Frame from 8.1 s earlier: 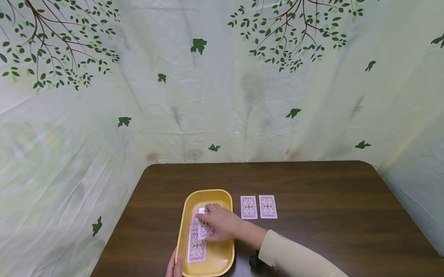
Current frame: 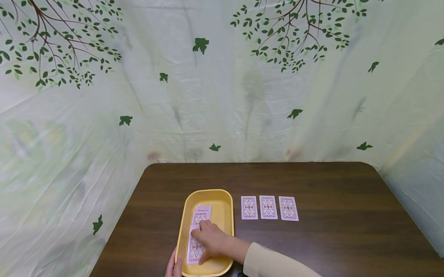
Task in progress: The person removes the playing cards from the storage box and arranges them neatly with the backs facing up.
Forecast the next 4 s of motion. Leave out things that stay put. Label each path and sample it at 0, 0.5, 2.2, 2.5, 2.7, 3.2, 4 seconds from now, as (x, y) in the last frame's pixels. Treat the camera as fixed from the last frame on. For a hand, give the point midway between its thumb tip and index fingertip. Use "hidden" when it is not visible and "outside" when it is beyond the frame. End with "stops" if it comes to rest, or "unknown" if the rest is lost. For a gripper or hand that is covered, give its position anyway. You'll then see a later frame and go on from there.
pink-backed playing card: (196, 249) (197, 249) (198, 252) (199, 246) (202, 235) (223, 214) (281, 206)
right hand: (190, 250) (189, 249) (187, 256) (187, 248) (190, 238) (212, 216) (267, 207)

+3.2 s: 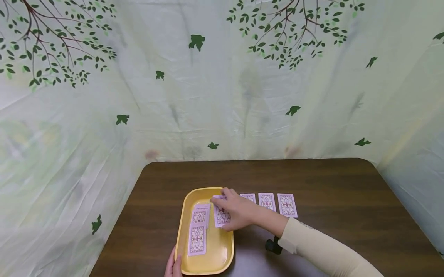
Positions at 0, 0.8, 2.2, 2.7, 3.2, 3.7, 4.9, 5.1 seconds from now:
pink-backed playing card: (222, 212) (280, 203) (309, 206) stops
right hand: (211, 214) (266, 205) (299, 208) (299, 209) (300, 209) (299, 208) (253, 192) (240, 196)

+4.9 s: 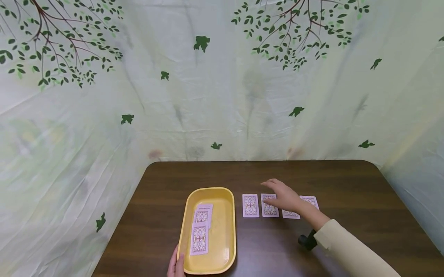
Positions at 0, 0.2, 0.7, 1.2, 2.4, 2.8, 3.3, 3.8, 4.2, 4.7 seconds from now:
right hand: (256, 193) (242, 197) (212, 212) (195, 233) (193, 238) (192, 238) (191, 238) (191, 241) (190, 241) (190, 245)

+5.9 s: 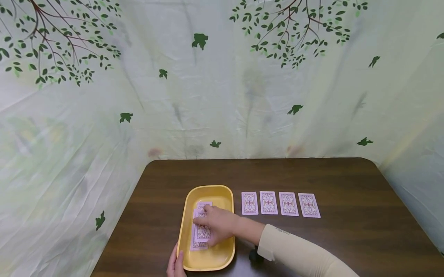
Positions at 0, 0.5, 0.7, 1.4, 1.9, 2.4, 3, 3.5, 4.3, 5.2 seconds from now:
pink-backed playing card: (203, 225) (235, 206) (247, 207) (257, 243) (255, 243) (254, 236) (254, 233) (254, 232) (253, 232) (253, 227)
right hand: (195, 233) (225, 211) (237, 213) (249, 247) (248, 248) (246, 242) (245, 239) (245, 237) (244, 237) (243, 213)

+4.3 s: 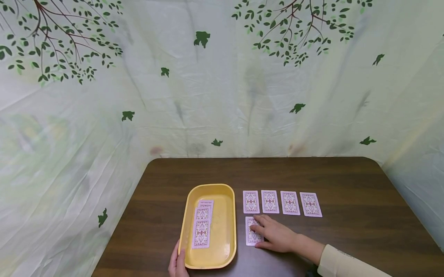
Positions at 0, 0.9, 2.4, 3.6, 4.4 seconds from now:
right hand: (246, 236) (244, 212) (198, 231) stops

